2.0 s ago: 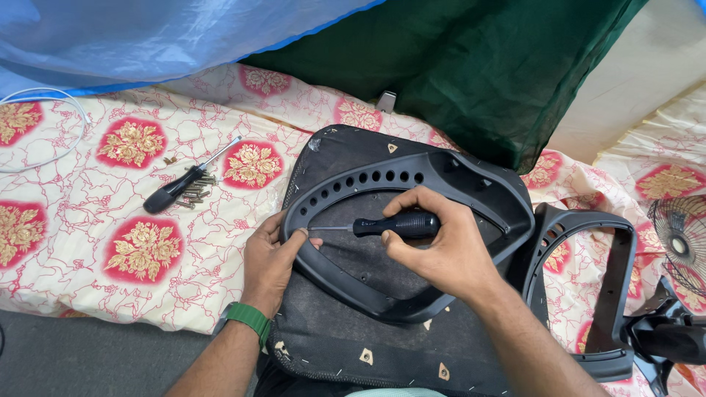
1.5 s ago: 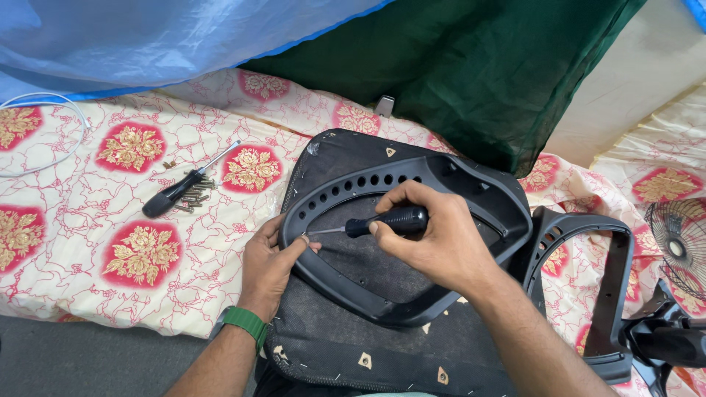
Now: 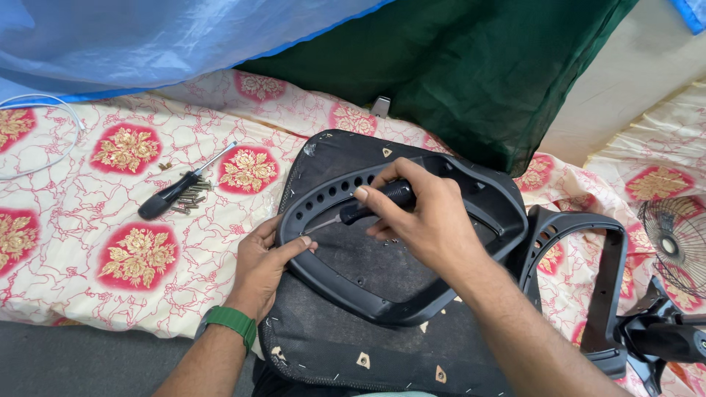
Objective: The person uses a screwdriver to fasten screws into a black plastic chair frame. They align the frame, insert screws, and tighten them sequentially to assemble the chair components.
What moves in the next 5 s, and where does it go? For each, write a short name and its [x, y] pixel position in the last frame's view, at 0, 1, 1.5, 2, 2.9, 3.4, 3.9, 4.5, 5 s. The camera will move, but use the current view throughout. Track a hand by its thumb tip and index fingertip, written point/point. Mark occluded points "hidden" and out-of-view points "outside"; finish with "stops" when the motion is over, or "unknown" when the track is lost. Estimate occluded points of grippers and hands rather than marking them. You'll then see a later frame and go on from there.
black-handled screwdriver: [357, 210] [353, 201] [346, 202] [336, 203] [331, 197] [322, 203] [326, 202] stops
black plastic chair armrest frame: [377, 176] [366, 178] [351, 182] [433, 167] [444, 169] [416, 172] [411, 169] [436, 169] [431, 170]
right hand: [365, 198]/[375, 194] [360, 193]/[377, 168] [347, 193]/[363, 173] [337, 189]/[368, 189] [330, 191]/[344, 166] [318, 198]/[323, 176] [330, 211]/[326, 175] [337, 197]/[345, 175] [331, 200]/[330, 177]

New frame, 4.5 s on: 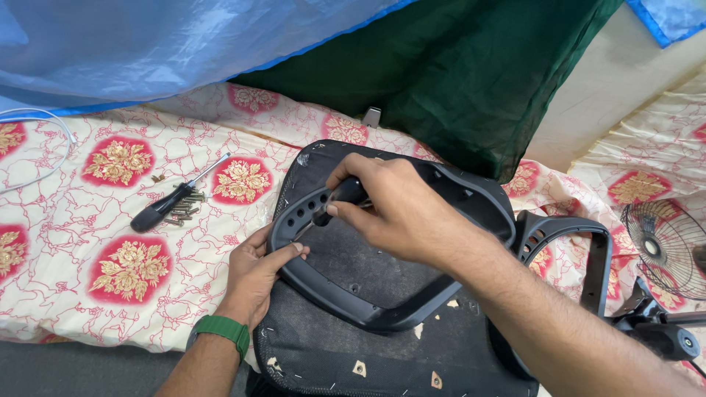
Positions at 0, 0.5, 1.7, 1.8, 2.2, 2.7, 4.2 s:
black-handled screwdriver: [328, 211] [325, 215] [416, 201] [418, 202] [407, 191] [402, 186] [385, 171]
black plastic chair armrest frame: [425, 179] [421, 179] [385, 188] [384, 188] [383, 182] [375, 186] [363, 186]
left hand: [297, 249]/[288, 225] [298, 248]/[289, 225] [293, 214]/[289, 221] [292, 198]/[295, 228] [329, 209]/[327, 199] [324, 216]/[317, 198] [326, 216]/[330, 203]
right hand: [332, 208]/[339, 187] [326, 211]/[324, 189] [434, 185]/[435, 186] [435, 192]/[437, 187] [421, 184]/[426, 177] [416, 179]/[420, 174] [385, 157]/[394, 160]

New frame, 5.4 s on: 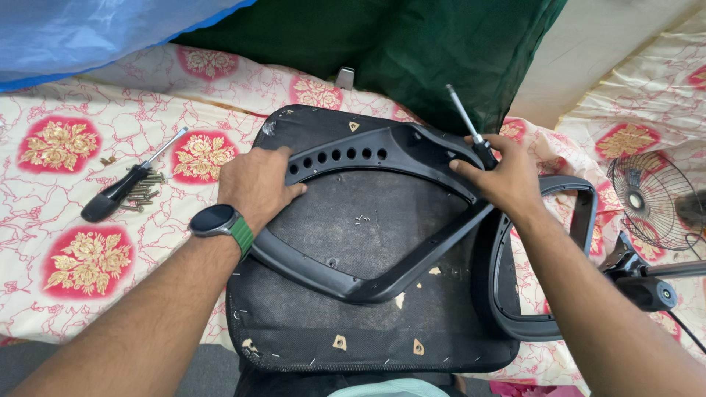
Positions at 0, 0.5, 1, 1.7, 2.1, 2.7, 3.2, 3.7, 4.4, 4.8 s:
black-handled screwdriver: [479, 141] [445, 140] [467, 138] [500, 207] [482, 230] [493, 191] [402, 227] [416, 211] [413, 221] [415, 219]
black plastic chair armrest frame: [360, 154] [364, 153] [357, 131] [397, 151] [407, 172] [405, 173] [394, 160] stops
left hand: [306, 192]/[283, 164] [313, 266]/[271, 260] [300, 237]/[241, 208] [279, 193]/[289, 200] [290, 184]/[295, 199] [295, 189]/[295, 206] [302, 190]/[291, 211] stops
right hand: [454, 167]/[472, 143] [435, 154]/[448, 143] [447, 146]/[465, 156] [468, 220]/[493, 232] [459, 251]/[479, 266] [471, 199]/[479, 212] [413, 242]/[409, 228] [430, 216]/[446, 205] [421, 217]/[437, 208] [426, 214]/[443, 205]

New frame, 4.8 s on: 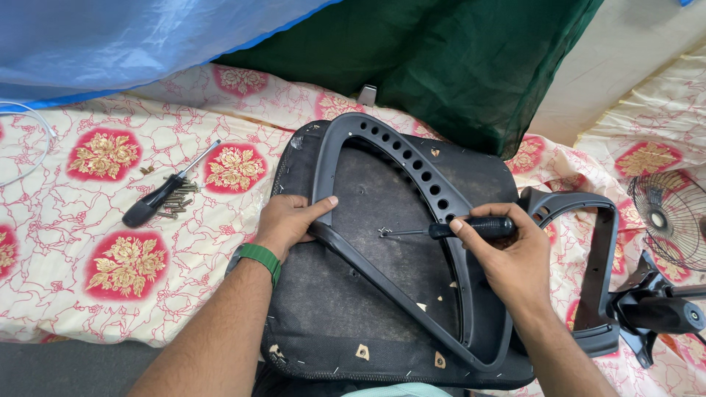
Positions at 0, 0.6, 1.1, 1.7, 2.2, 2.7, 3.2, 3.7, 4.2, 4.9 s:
black-handled screwdriver: [443, 229] [418, 218] [404, 223] stops
left hand: [334, 201]/[320, 220] [333, 197]/[318, 221] [333, 197]/[319, 220] [332, 197]/[320, 219] [334, 198]/[320, 220] [332, 207]/[323, 216] [328, 218]/[322, 215] stops
right hand: [455, 224]/[471, 216] [445, 209]/[452, 202] [427, 213]/[433, 208] [426, 212]/[430, 209] [424, 213]/[428, 214] [424, 213]/[429, 210] [420, 213]/[428, 209] [418, 214]/[430, 207] [420, 213]/[432, 205] [416, 214]/[427, 208]

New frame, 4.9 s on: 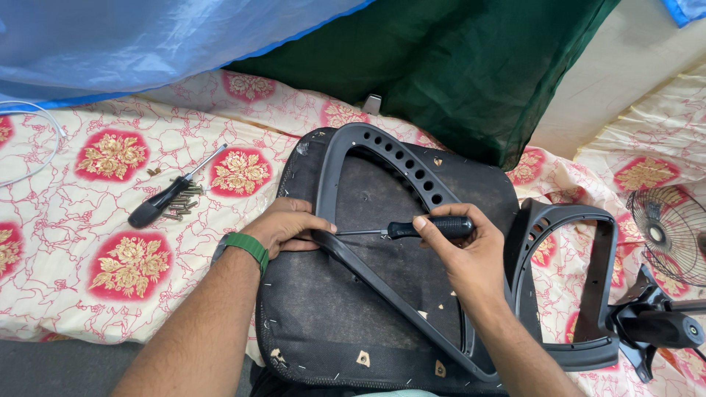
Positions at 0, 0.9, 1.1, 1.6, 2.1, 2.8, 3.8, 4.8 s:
black-handled screwdriver: [404, 229] [395, 228] [388, 226] [376, 218] [372, 214] [364, 212] [370, 210] [365, 207]
black plastic chair armrest frame: [424, 180] [423, 179] [422, 179] [417, 174] [409, 164] [413, 167] [402, 157] [400, 156]
right hand: [419, 222]/[430, 217] [397, 230]/[417, 210] [383, 227]/[402, 205] [380, 221]/[381, 197] [382, 223]/[379, 171] [366, 205]/[365, 167] [369, 190]/[372, 174] [366, 203]/[362, 160]

